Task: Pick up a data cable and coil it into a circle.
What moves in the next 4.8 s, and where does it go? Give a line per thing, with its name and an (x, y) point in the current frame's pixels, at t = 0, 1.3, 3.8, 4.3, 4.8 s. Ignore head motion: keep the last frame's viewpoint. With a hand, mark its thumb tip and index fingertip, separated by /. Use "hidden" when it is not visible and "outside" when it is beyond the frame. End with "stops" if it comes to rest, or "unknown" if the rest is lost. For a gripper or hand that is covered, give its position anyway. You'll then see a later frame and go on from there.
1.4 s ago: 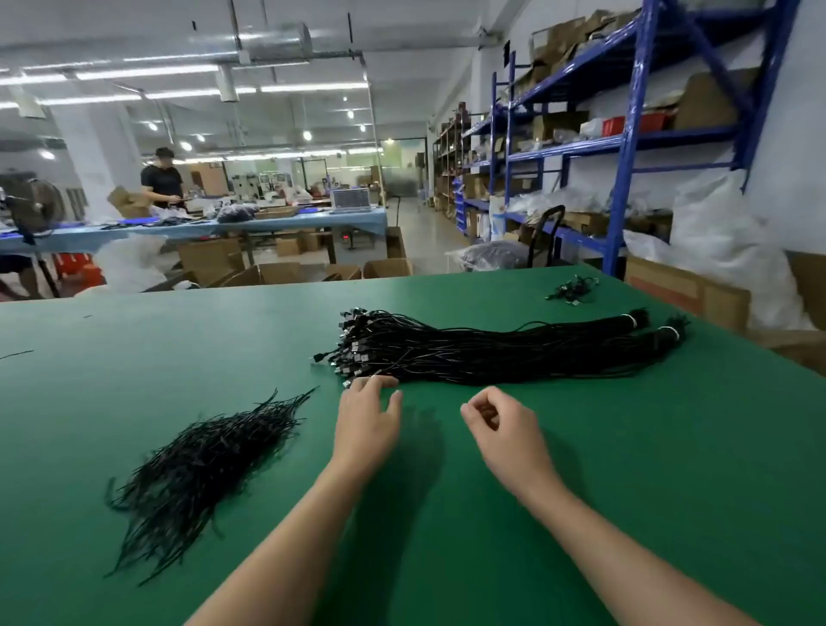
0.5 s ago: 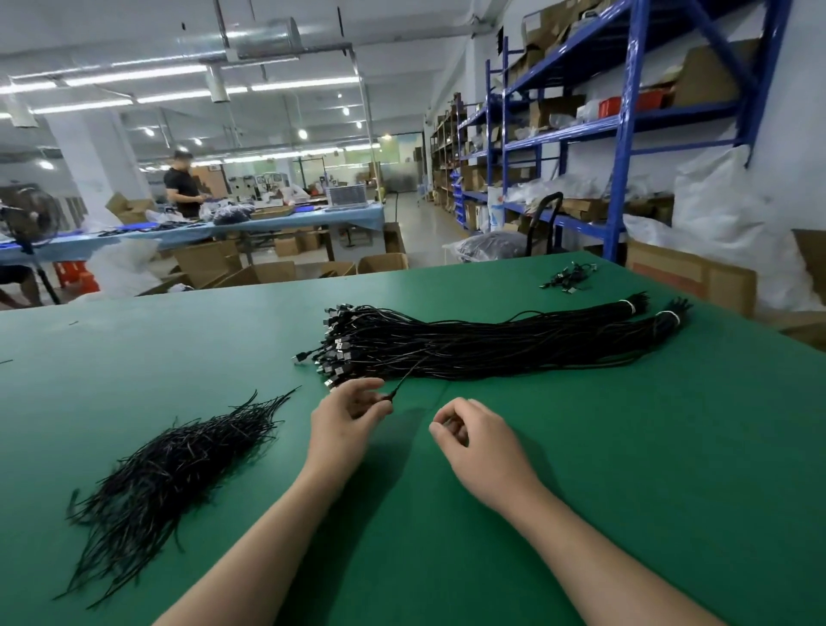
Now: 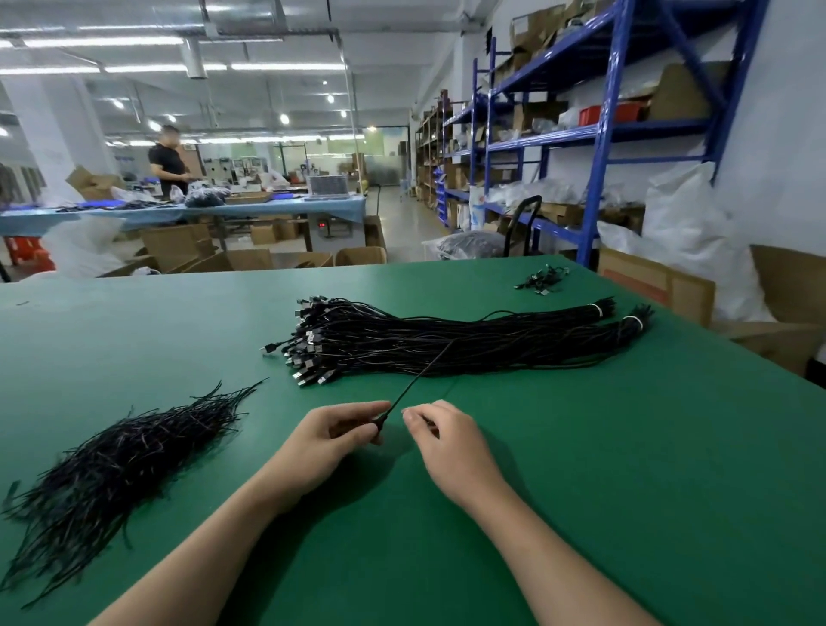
black USB data cable: (423, 370) (329, 434) (414, 546) (411, 550) (440, 509)
left hand: (375, 427)/(389, 403) (357, 385)/(368, 392) unknown
right hand: (407, 407)/(401, 414) (368, 422)/(366, 455) (306, 546)/outside (289, 588)/outside (415, 414)/(354, 427)

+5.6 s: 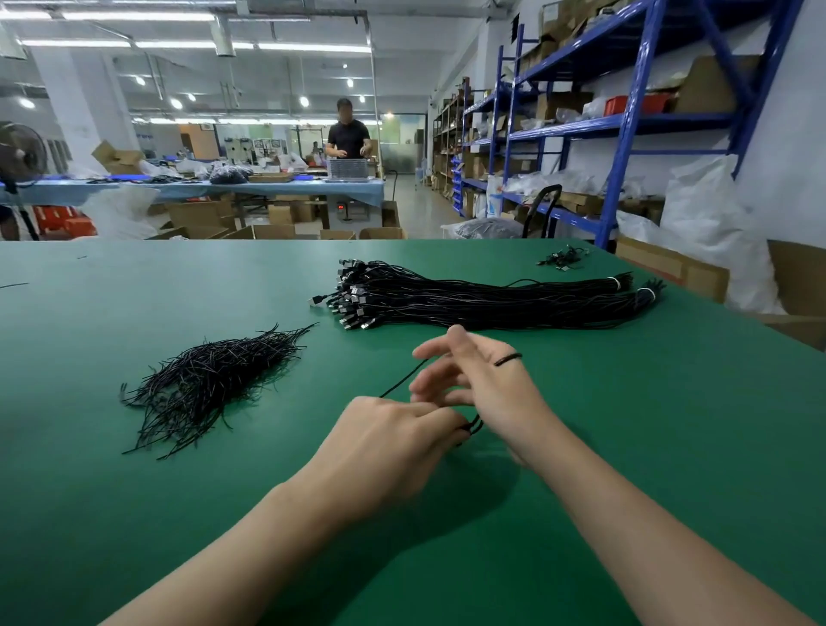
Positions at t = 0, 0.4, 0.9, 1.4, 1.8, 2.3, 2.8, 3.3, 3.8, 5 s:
black USB data cable: (475, 421) (457, 412) (459, 414) (493, 372) (456, 419) (439, 424) (446, 425) (443, 430) (449, 415) (454, 418)
left hand: (464, 425)/(453, 435) (431, 396)/(420, 392) (433, 405)/(455, 426) (459, 424)/(448, 431) (436, 393)/(411, 394) (418, 392)/(431, 388) (421, 401)/(464, 396) (426, 411)/(449, 406) (424, 391)/(427, 403) (440, 406)/(457, 405)
right hand: (451, 326)/(417, 360) (388, 414)/(430, 474) (415, 358)/(377, 417) (450, 333)/(414, 369) (424, 371)/(439, 461) (377, 430)/(435, 494) (379, 442)/(430, 499) (389, 453)/(434, 507) (396, 423)/(444, 476) (422, 419)/(449, 490)

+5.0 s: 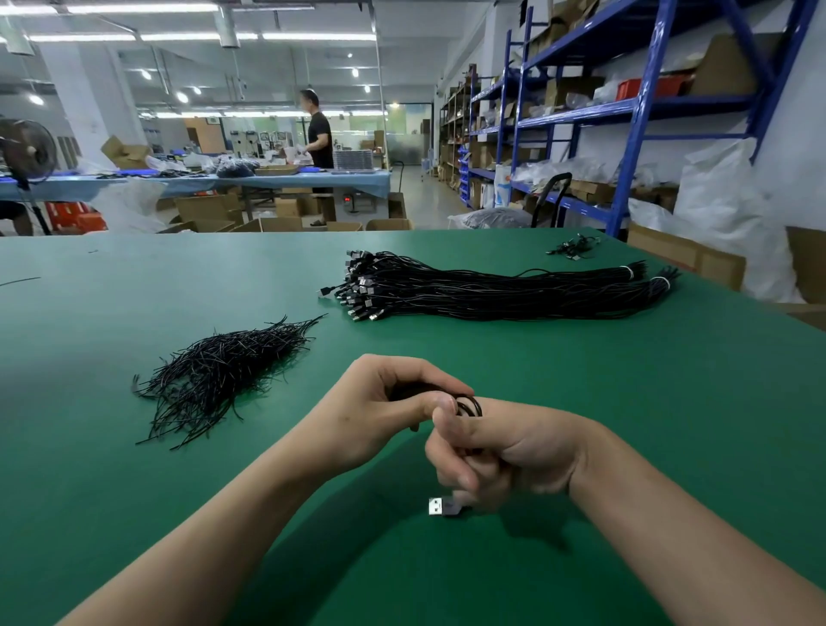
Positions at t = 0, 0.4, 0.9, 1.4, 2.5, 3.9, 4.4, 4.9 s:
black USB data cable: (465, 408) (443, 416) (440, 417) (433, 430) (406, 436) (440, 368) (436, 395) (436, 400)
left hand: (450, 395)/(468, 394) (440, 402)/(446, 409) (424, 393)/(429, 405) (422, 389)/(424, 419) (441, 389)/(430, 430) (423, 370)/(425, 408) (438, 378)/(458, 409) (447, 406)/(455, 428)
right hand: (432, 408)/(460, 480) (428, 393)/(474, 442) (427, 369)/(450, 414) (423, 399)/(440, 422) (431, 391)/(438, 404) (429, 364)/(414, 385) (440, 363)/(428, 385) (435, 370)/(425, 392)

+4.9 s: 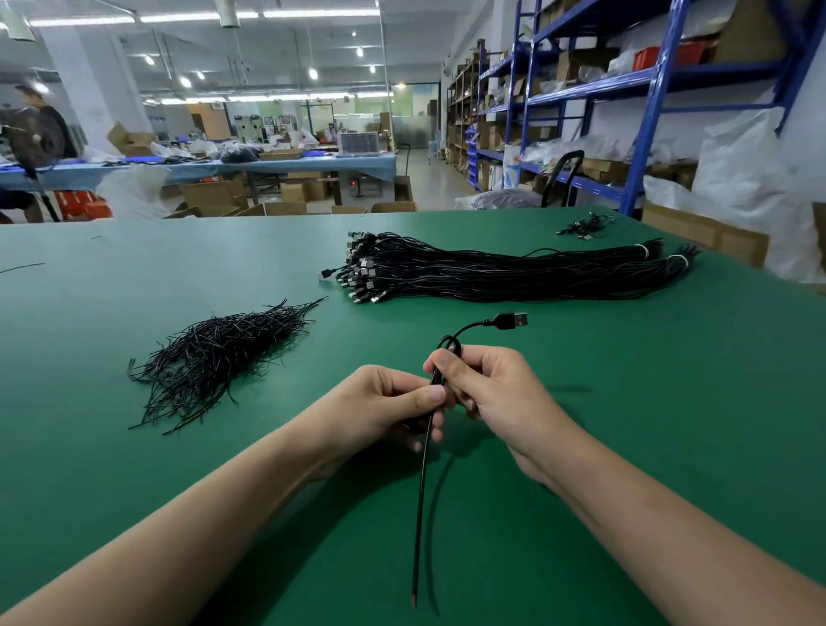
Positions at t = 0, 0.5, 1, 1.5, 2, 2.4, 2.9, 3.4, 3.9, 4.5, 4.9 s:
black USB data cable: (436, 383) (435, 380) (453, 382) (455, 387) (448, 393) (446, 393) (447, 386) (455, 380) (443, 386) (435, 391) (436, 394)
black twist tie: hidden hidden hidden hidden hidden hidden (313, 301) (438, 357) (436, 349) (438, 359) (446, 375)
left hand: (448, 389)/(457, 412) (447, 382)/(460, 409) (345, 327)/(346, 326) (254, 330)/(249, 327) (245, 334)/(242, 324) (244, 335)/(240, 326) (311, 304)/(317, 289) (436, 382)/(444, 351) (428, 382)/(439, 367) (422, 382)/(427, 379) (428, 392)/(435, 394)
right hand: (436, 352)/(425, 375) (434, 356)/(417, 377) (446, 359)/(438, 385) (446, 360)/(439, 387) (440, 365)/(433, 393) (438, 366)/(430, 394) (437, 359)/(429, 387) (446, 354)/(441, 383) (431, 362)/(422, 390) (419, 371)/(409, 401) (423, 376)/(420, 399)

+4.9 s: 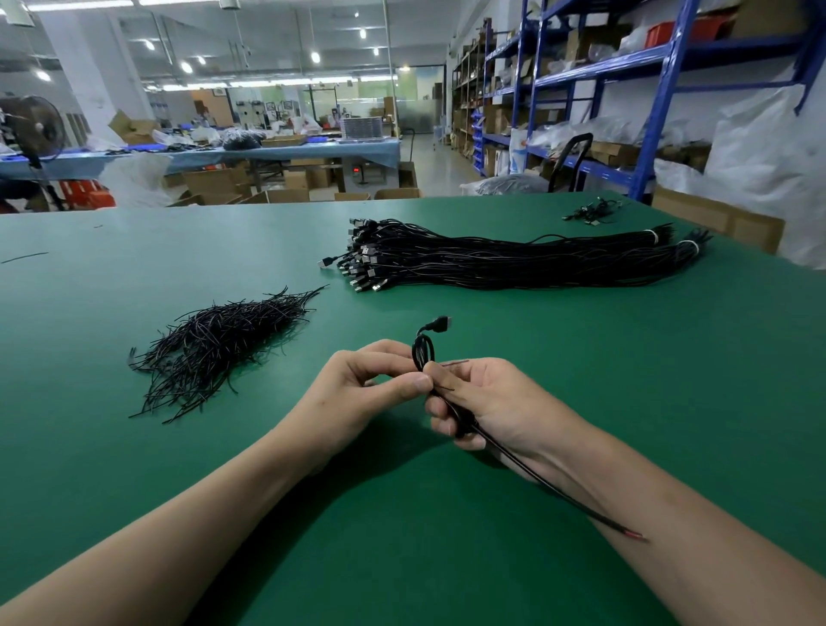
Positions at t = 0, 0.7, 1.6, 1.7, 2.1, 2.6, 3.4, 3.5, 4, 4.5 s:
black USB data cable: (436, 383) (443, 377) (431, 362) (432, 362) (433, 368) (429, 365) (423, 370) stops
black twist tie: (447, 364) (456, 359) (435, 347) (436, 348) (443, 358) (432, 353) (427, 358) stops
left hand: (427, 382)/(435, 384) (438, 368)/(438, 396) (423, 346)/(431, 368) (424, 345)/(435, 364) (431, 358)/(437, 377) (418, 349)/(422, 377) (425, 353)/(441, 368) (419, 356)/(443, 368) (423, 353)/(428, 383) (428, 360)/(442, 381)
right hand: (422, 366)/(419, 389) (436, 346)/(442, 366) (445, 338)/(440, 350) (445, 339)/(437, 348) (431, 359)/(435, 352) (430, 356)/(434, 354) (425, 367)/(433, 360) (424, 368)/(432, 363) (430, 367)/(431, 368) (430, 363)/(438, 364)

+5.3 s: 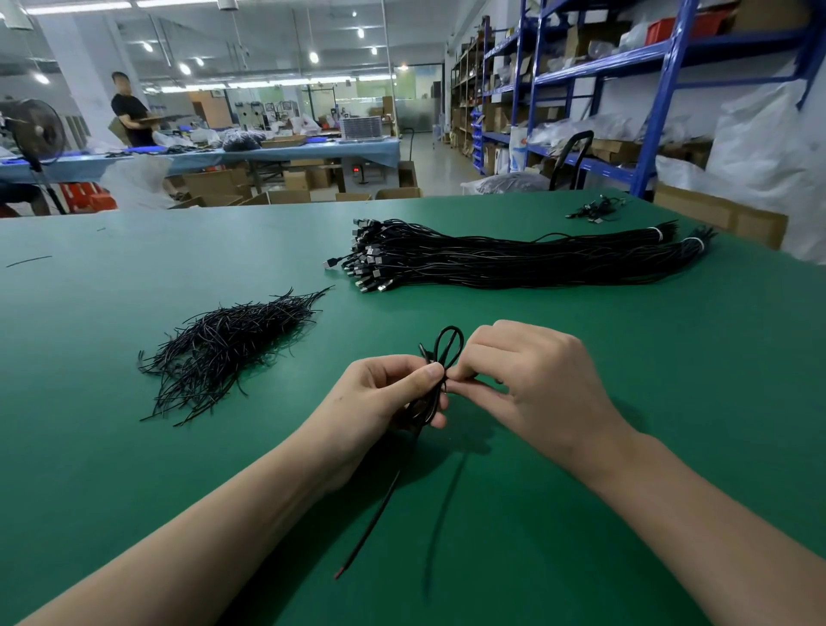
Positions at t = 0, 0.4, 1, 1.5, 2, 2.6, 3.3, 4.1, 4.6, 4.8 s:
black USB data cable: (435, 381) (432, 379) (439, 371) (437, 362) (445, 358) (448, 363) (466, 367) (451, 354) (449, 363) (441, 366)
black twist tie: (447, 376) (444, 376) (446, 367) (445, 353) (454, 339) (456, 344) (455, 351) (455, 358) (457, 351) (451, 350)
left hand: (446, 364)/(452, 389) (439, 366)/(448, 389) (438, 359)/(464, 370) (435, 350)/(458, 357) (443, 345)/(456, 343) (450, 358)/(459, 351) (437, 356)/(460, 344) (446, 363)/(446, 346) (423, 328)/(427, 360) (441, 348)/(449, 381)
right hand: (448, 376)/(471, 380) (450, 380)/(455, 381) (450, 367)/(461, 380) (450, 351)/(450, 362) (457, 342)/(463, 357) (457, 342)/(473, 370) (461, 352)/(474, 378) (455, 346)/(462, 375) (458, 347)/(469, 379) (456, 347)/(470, 371)

